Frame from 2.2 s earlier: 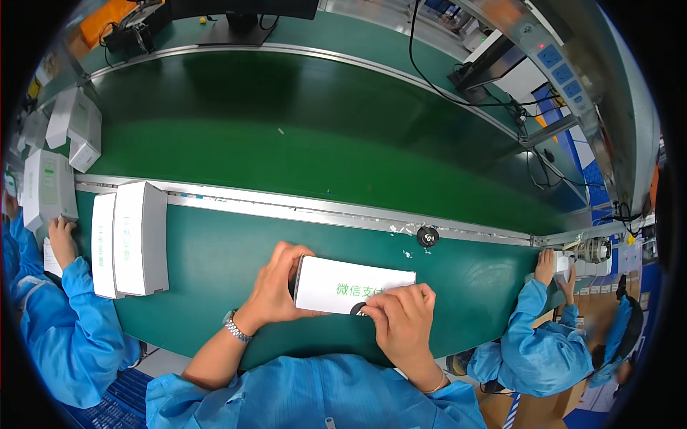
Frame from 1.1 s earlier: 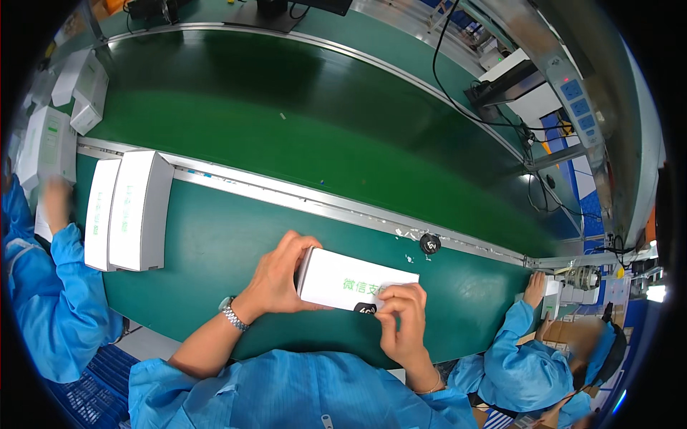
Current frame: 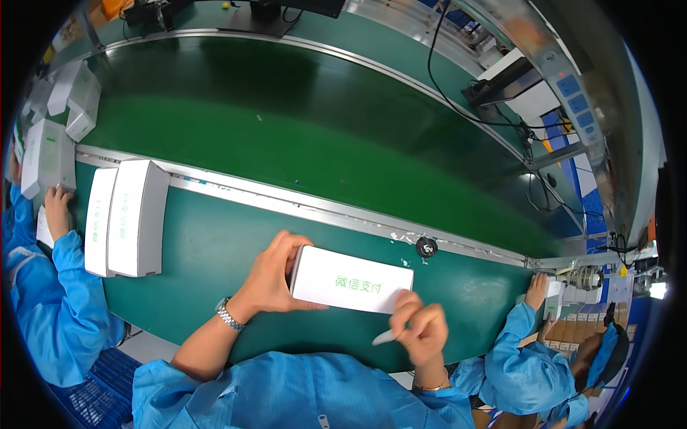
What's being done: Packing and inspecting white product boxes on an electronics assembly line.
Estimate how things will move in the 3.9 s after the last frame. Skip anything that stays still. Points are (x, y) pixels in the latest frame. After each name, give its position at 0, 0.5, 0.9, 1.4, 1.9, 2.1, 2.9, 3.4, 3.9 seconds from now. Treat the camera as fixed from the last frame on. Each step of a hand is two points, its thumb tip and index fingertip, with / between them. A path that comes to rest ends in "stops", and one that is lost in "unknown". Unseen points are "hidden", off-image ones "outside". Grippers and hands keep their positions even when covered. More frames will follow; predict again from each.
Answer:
white product box with green lettering: (351, 281) (216, 231) (166, 237) (220, 249) stops
white product box with green lettering: hidden hidden hidden hidden (565, 294) (565, 294) (565, 294) (466, 275) (355, 299)
round black 4G sticker: (384, 337) (428, 249) stops
round black 4G sticker: hidden hidden hidden hidden hidden hidden (502, 291) (458, 288) (354, 322)
left hand: (324, 304)/(309, 248) (203, 268)/(155, 252) (158, 272)/(123, 274) (279, 286)/(268, 271) (335, 285)/(333, 281) (333, 286)/(328, 282) (336, 290)/(335, 287) (331, 295)/(331, 253) (311, 312)/(314, 258)
right hand: (397, 323)/(416, 326) (427, 248)/(438, 247) (420, 245)/(431, 244) (416, 236)/(431, 235) (436, 238)/(434, 241) (432, 233)/(433, 236) (464, 255)/(480, 258) (444, 301)/(484, 276) (360, 325)/(373, 302)

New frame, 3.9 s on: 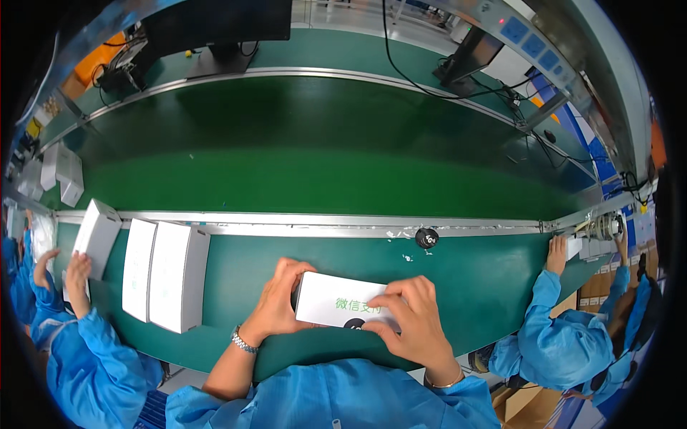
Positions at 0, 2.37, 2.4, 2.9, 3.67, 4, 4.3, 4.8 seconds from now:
white product box with green lettering: (178, 276) (178, 276) (178, 276) (178, 276) (178, 276) (117, 313) (105, 287) (122, 282)
white product box with green lettering: (346, 302) (350, 296) (349, 294) (216, 285) (212, 284) (189, 285) (152, 274) (155, 274)
white product box with green lettering: (138, 269) (138, 269) (138, 269) (138, 269) (138, 269) (105, 291) (88, 276) (95, 278)
round black 4G sticker: (355, 324) (377, 339) (385, 329) (425, 238) stops
left hand: (324, 321)/(315, 271) (328, 317)/(310, 270) (326, 316)/(308, 270) (230, 327)/(185, 319) (305, 303)/(286, 282) (259, 263)/(237, 243) (206, 245)/(186, 230) (327, 292)/(324, 290)
right hand: (368, 326)/(374, 302) (393, 325)/(406, 329) (399, 320)/(415, 323) (431, 240)/(442, 233) (442, 225)/(448, 222) (440, 223)/(445, 223) (440, 228)/(444, 226) (432, 232)/(437, 235)

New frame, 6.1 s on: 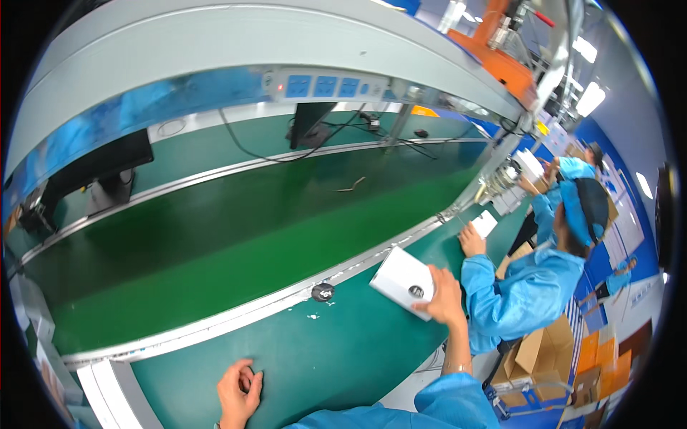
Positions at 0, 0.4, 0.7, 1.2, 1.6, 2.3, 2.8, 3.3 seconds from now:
white product box with green lettering: (405, 282) (233, 377) (212, 378) (216, 381) (219, 383) (237, 375) (201, 379) (150, 396)
round black 4G sticker: (415, 291) (280, 389) (273, 389) (273, 392) (273, 390) (284, 391) (321, 376) hidden
left hand: (262, 375)/(251, 365) (274, 396)/(236, 356) (275, 396)/(238, 360) (274, 396)/(238, 362) (278, 395)/(238, 360) (278, 393)/(236, 356) (240, 401)/(192, 389) (190, 423)/outside
right hand: (414, 304)/(428, 265) (307, 388)/(278, 346) (302, 386)/(299, 375) (300, 384)/(298, 380) (299, 384)/(300, 384) (319, 384)/(320, 390) (334, 368)/(354, 359) (332, 330)/(347, 330)

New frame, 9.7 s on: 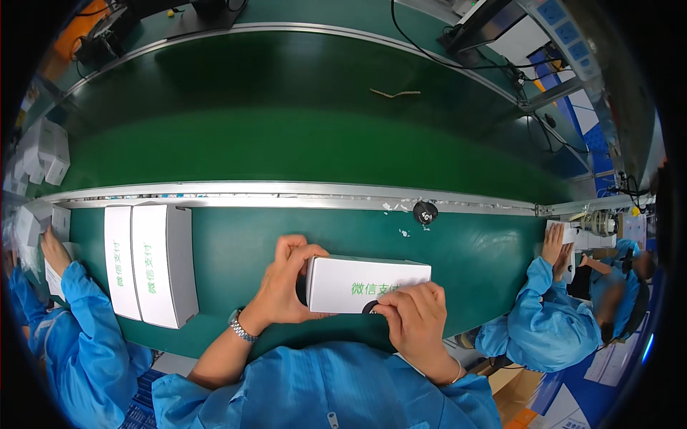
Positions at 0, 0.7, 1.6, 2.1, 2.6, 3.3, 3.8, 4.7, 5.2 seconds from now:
white product box with green lettering: (367, 286) (367, 286) (368, 285) (369, 281) (370, 268) (239, 256) (163, 254) (118, 254) (118, 254)
white product box with green lettering: hidden hidden hidden hidden (470, 270) (470, 270) (470, 270) (455, 273) (332, 292)
round black 4G sticker: (371, 308) (372, 308) (370, 309) (376, 311) (382, 300) (431, 232) (424, 211) stops
round black 4G sticker: hidden hidden hidden hidden (540, 249) (540, 249) (540, 249) (466, 290) (332, 335)
left hand: (333, 311)/(324, 252) (334, 310)/(325, 253) (336, 308)/(326, 253) (339, 310)/(326, 250) (345, 301)/(325, 238) (248, 299)/(191, 283) (174, 291)/(135, 293) (247, 290)/(210, 269) (311, 321)/(297, 264)
right hand: (378, 306)/(386, 301) (379, 305)/(384, 304) (377, 308)/(381, 304) (387, 311)/(385, 318) (392, 300)/(388, 308) (433, 234)/(440, 232) (429, 212)/(434, 211) (448, 290)/(489, 251) (355, 318)/(355, 297)

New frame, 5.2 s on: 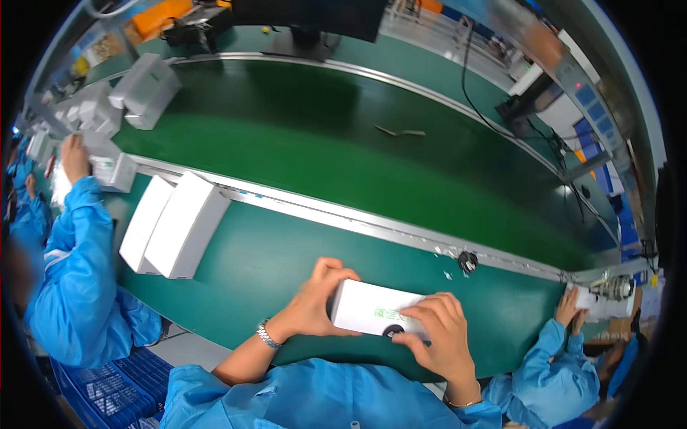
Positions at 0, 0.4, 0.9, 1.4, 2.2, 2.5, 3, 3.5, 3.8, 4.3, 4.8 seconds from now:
white product box with green lettering: (381, 311) (390, 311) (390, 311) (391, 311) (392, 308) (396, 303) (394, 300) (252, 248) (211, 240) (218, 240) (218, 240)
round black 4G sticker: (394, 331) (396, 327) (394, 328) (395, 329) (394, 328) (399, 327) (416, 346) (468, 260) stops
left hand: (354, 334)/(358, 280) (354, 331)/(357, 278) (354, 330)/(357, 278) (354, 328)/(356, 279) (357, 329)/(357, 277) (359, 325)/(358, 270) (360, 325)/(357, 271) (248, 287)/(202, 265) (207, 276)/(167, 272) (357, 314)/(353, 304) (386, 325)/(387, 320)
right hand: (398, 335)/(405, 315) (398, 331)/(405, 325) (398, 332)/(404, 325) (399, 328)/(401, 324) (402, 330)/(402, 328) (407, 336)/(408, 339) (420, 342)/(436, 344) (469, 265)/(478, 265) (464, 264)/(473, 262) (442, 267)/(450, 271) (436, 266)/(447, 266)

